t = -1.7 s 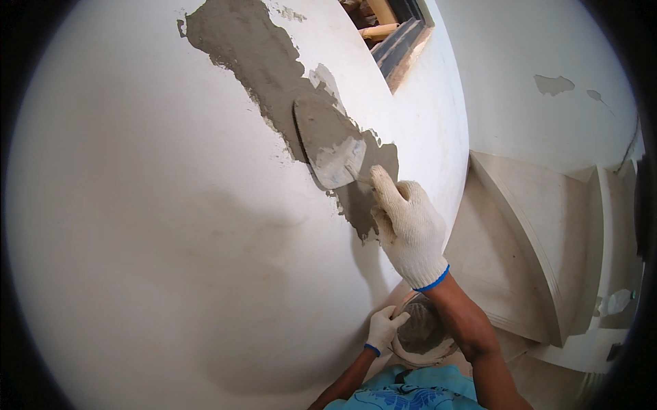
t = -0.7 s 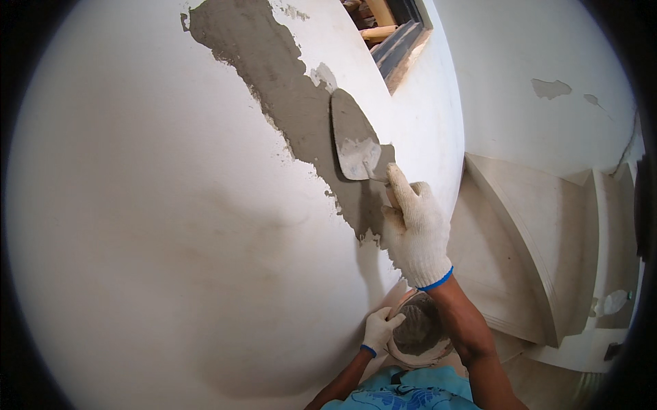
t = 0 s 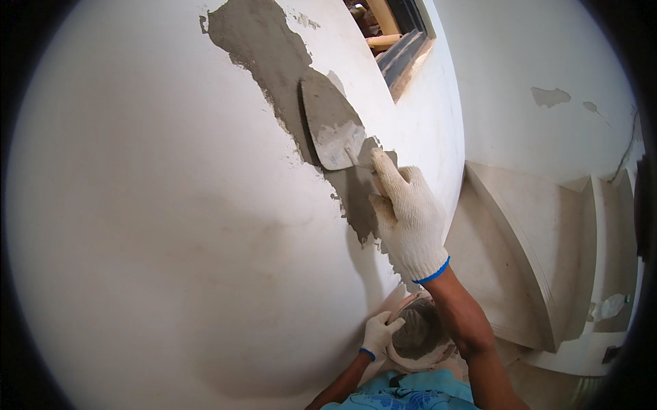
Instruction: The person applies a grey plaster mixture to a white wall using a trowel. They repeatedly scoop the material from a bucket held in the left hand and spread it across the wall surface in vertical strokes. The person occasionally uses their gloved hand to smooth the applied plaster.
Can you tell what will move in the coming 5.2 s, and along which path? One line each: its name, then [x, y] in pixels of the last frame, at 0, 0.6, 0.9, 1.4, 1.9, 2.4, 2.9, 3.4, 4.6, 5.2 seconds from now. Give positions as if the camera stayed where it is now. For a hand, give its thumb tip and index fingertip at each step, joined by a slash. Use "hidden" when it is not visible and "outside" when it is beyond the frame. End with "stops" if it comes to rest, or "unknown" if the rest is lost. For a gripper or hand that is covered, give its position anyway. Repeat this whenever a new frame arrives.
metal plastering trowel: [335, 129] [349, 115] [302, 67] [274, 69] [269, 49] [280, 47] [279, 79] [285, 87] [293, 54] [298, 76]
right hand: [384, 199]/[377, 156] [389, 184]/[386, 141] [368, 145]/[356, 89] [348, 139]/[325, 88] [353, 125]/[327, 69] [362, 130]/[338, 72] [367, 144]/[344, 87] [372, 153]/[347, 99] [369, 122]/[352, 68] [362, 138]/[346, 86]

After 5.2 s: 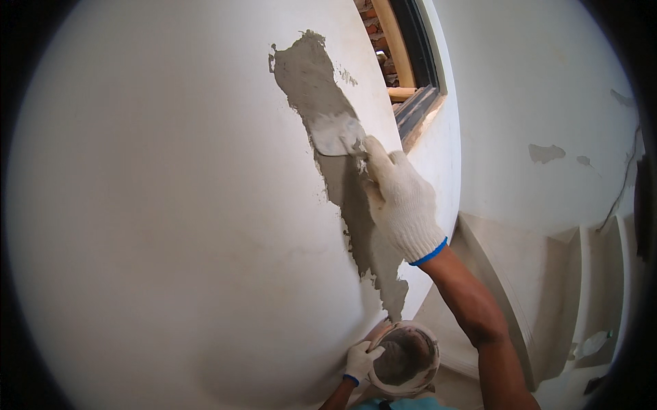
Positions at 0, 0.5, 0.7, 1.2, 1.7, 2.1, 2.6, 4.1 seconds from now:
metal plastering trowel: [335, 121] [336, 92] [362, 113] [355, 132] [345, 113] [367, 63] [362, 35] [322, 4]
right hand: [379, 184]/[374, 138] [381, 161]/[379, 117] [395, 177]/[397, 137] [393, 197]/[392, 151] [386, 178]/[383, 133] [406, 131]/[407, 93] [406, 84]/[400, 58] [377, 46]/[364, 18]

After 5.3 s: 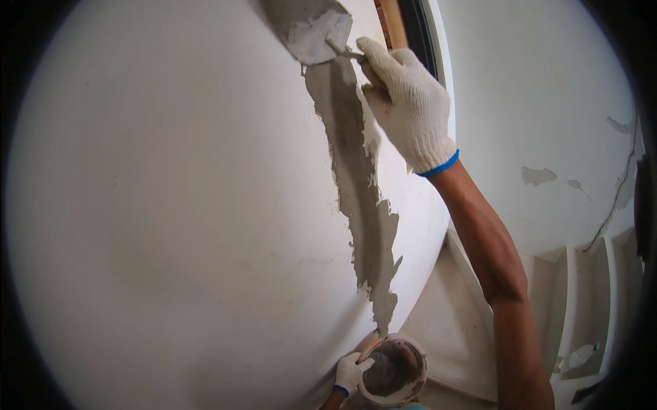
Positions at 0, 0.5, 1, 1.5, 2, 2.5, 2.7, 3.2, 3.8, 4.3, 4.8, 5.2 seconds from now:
metal plastering trowel: [313, 23] [349, 102] [351, 117] [362, 131] [383, 155] [388, 140] [368, 151] [363, 184] [354, 195] [345, 197] [339, 206] [338, 152]
right hand: [376, 76]/[362, 45] [407, 164]/[401, 125] [402, 183]/[396, 136] [411, 192]/[402, 150] [408, 217]/[412, 182] [407, 214]/[415, 180] [396, 214]/[404, 184] [399, 239]/[400, 208] [395, 246]/[395, 212] [388, 243]/[390, 227] [387, 243]/[388, 230] [387, 200]/[391, 185]

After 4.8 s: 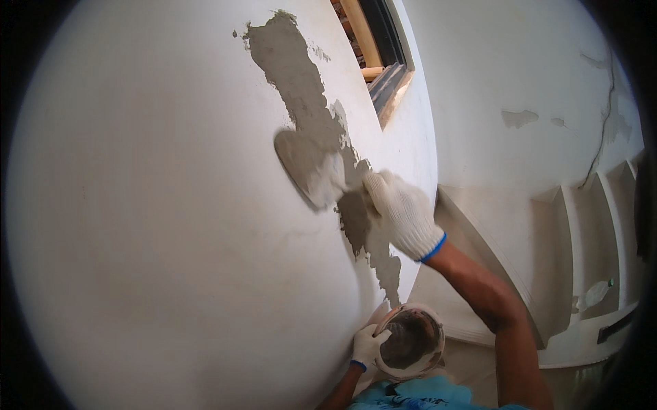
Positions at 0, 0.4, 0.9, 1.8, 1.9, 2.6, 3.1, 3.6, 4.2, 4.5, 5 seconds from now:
metal plastering trowel: [314, 172] [302, 118] [313, 142] [335, 249] [321, 202] [320, 200] [330, 240] [330, 264] [327, 199] [344, 208] [349, 213]
right hand: [372, 200]/[370, 186] [363, 155]/[363, 139] [374, 176]/[373, 163] [393, 245]/[388, 235] [386, 213]/[384, 201] [391, 201]/[387, 188] [397, 231]/[390, 221] [387, 253]/[381, 245] [378, 224]/[378, 214] [389, 241]/[391, 229] [393, 247]/[392, 233]

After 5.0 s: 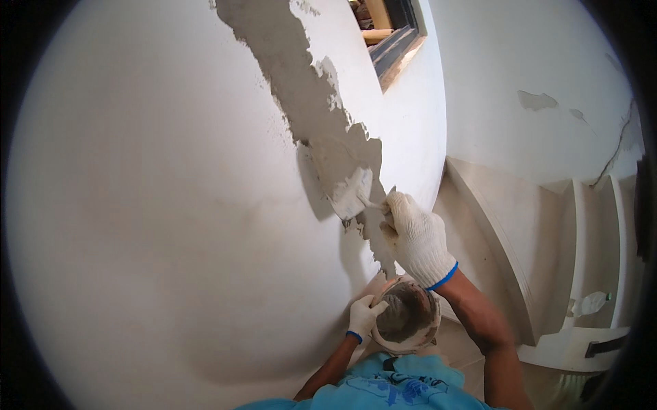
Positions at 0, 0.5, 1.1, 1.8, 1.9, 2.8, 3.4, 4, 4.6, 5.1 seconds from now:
metal plastering trowel: [343, 182] [338, 199] [362, 206] [360, 152] [375, 167] [375, 168] [372, 209] [374, 214] [370, 219] [365, 231]
small plaster bucket: [406, 315] [404, 316] [401, 320] [402, 318] [403, 317] [402, 319] [399, 326] [395, 330] stops
left hand: [385, 303]/[381, 306] [384, 303]/[378, 309] [383, 306]/[371, 313] [382, 308]/[375, 313] [383, 306]/[375, 312] [385, 308]/[381, 313] [384, 313]/[381, 316] [384, 313]/[377, 318] [379, 316]/[372, 320] [376, 317]/[375, 315]
right hand: [388, 223]/[388, 208] [381, 231]/[385, 223] [394, 243]/[398, 231] [394, 196]/[396, 185] [405, 211]/[408, 200] [387, 214]/[393, 200] [381, 249]/[387, 237] [387, 257]/[393, 248] [375, 264]/[385, 255] [372, 277]/[382, 269]

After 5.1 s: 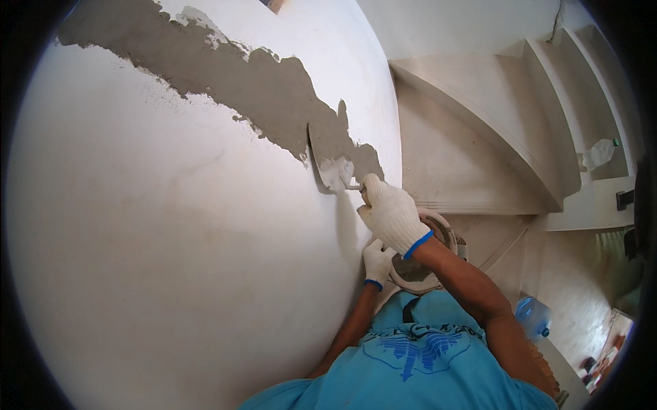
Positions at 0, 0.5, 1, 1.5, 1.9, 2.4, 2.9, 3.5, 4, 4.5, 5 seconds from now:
metal plastering trowel: [332, 161] [334, 161] [333, 167] [336, 165] [333, 168] [332, 162] [337, 158] [351, 166] [361, 168] [346, 136] [347, 131]
left hand: [393, 245]/[391, 243] [390, 248]/[389, 242] [389, 247]/[390, 240] [392, 246]/[392, 237] [391, 247]/[390, 238] [391, 248]/[390, 242] [394, 249]/[391, 253] stops
right hand: [364, 206]/[370, 192] [366, 206]/[371, 194] [365, 211]/[371, 198] [370, 209]/[375, 199] [366, 210]/[372, 198] [363, 204]/[369, 193] [368, 199]/[373, 189] [370, 206]/[378, 198] [377, 205]/[384, 198] [365, 175]/[371, 172] [369, 169]/[373, 163]

